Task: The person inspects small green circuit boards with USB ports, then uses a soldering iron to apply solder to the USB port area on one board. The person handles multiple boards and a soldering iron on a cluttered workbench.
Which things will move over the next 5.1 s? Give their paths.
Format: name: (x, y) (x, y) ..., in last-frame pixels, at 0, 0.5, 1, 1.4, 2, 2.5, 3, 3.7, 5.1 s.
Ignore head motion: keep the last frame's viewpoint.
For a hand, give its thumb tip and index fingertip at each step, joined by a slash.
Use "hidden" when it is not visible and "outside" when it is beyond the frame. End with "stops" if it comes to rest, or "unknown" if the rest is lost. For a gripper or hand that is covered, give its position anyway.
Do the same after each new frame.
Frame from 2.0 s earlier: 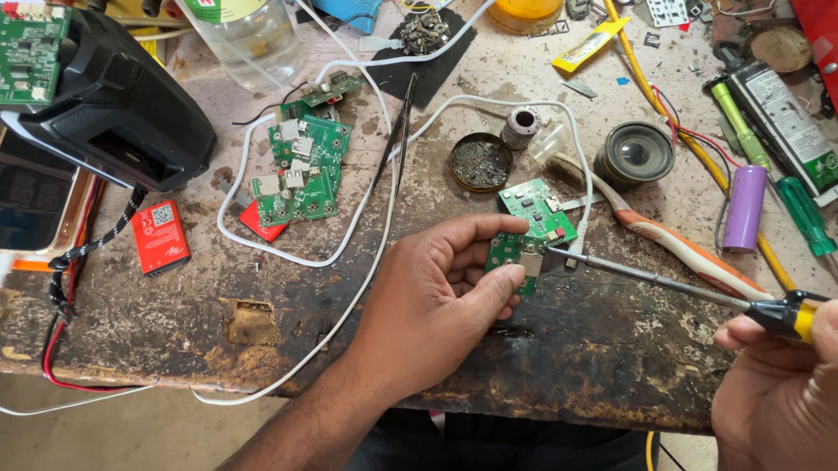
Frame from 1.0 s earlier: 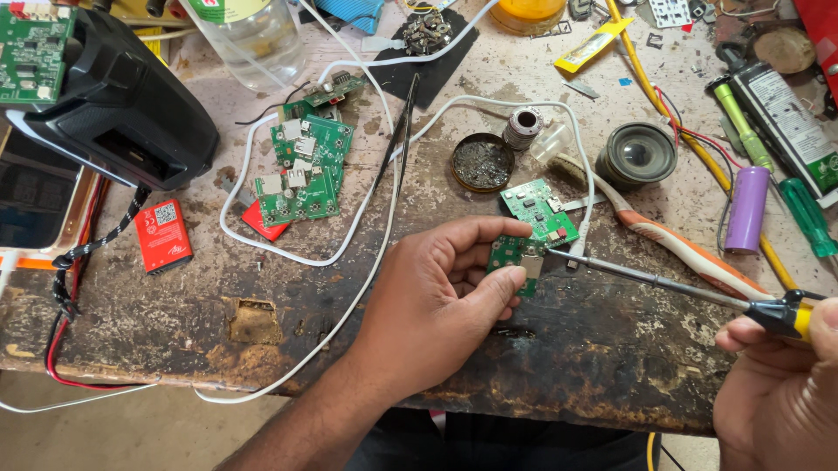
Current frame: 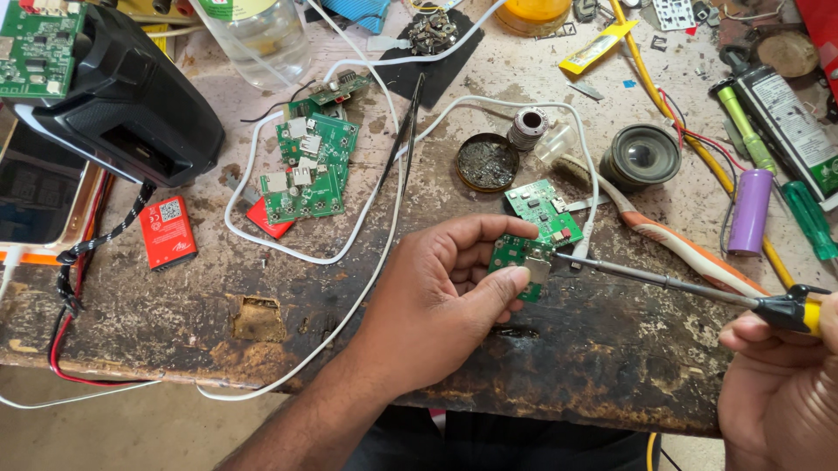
right hand: (827, 342)/(773, 344) (825, 344)/(776, 343) (825, 342)/(776, 346) (826, 341)/(776, 345) (828, 342)/(780, 344) (826, 345)/(777, 345) (828, 349)/(774, 346) (827, 348)/(772, 343) outside/(778, 337)

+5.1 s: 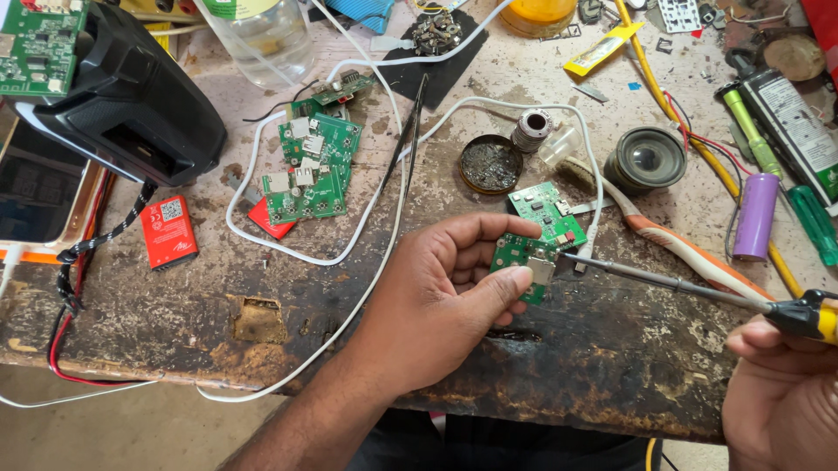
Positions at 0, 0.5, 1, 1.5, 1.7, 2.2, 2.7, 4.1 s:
small green circuit board with metal slot: (526, 267) (525, 266) (525, 267) (486, 228) (481, 245) (466, 253) (458, 247) (479, 249)
yellow-handled soldering iron: (778, 313) (776, 313) (774, 310) (776, 304) (763, 289) (640, 206) (631, 205) (680, 289)
left hand: (525, 276)/(536, 235) (526, 274)/(535, 234) (524, 275)/(536, 236) (484, 255)/(488, 204) (476, 248)/(509, 203) (467, 235)/(471, 210) (467, 283)/(463, 223) (457, 252)/(491, 215)
right hand: outside/(782, 344) outside/(780, 346) (837, 355)/(784, 346) outside/(789, 344) outside/(783, 328) (687, 186)/(705, 197) (670, 191)/(693, 193) (745, 297)/(723, 310)

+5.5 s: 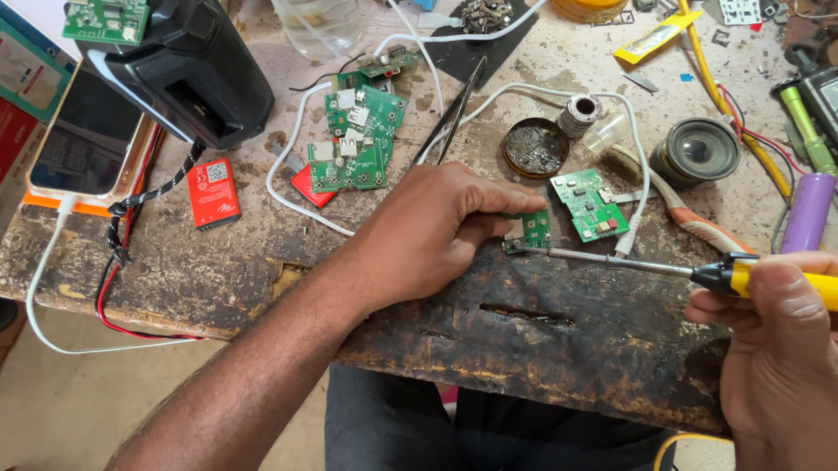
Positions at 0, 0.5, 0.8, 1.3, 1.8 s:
right hand: (777, 277)/(757, 289) (775, 275)/(753, 288) (774, 270)/(753, 284) (775, 266)/(755, 280) (797, 276)/(766, 295)

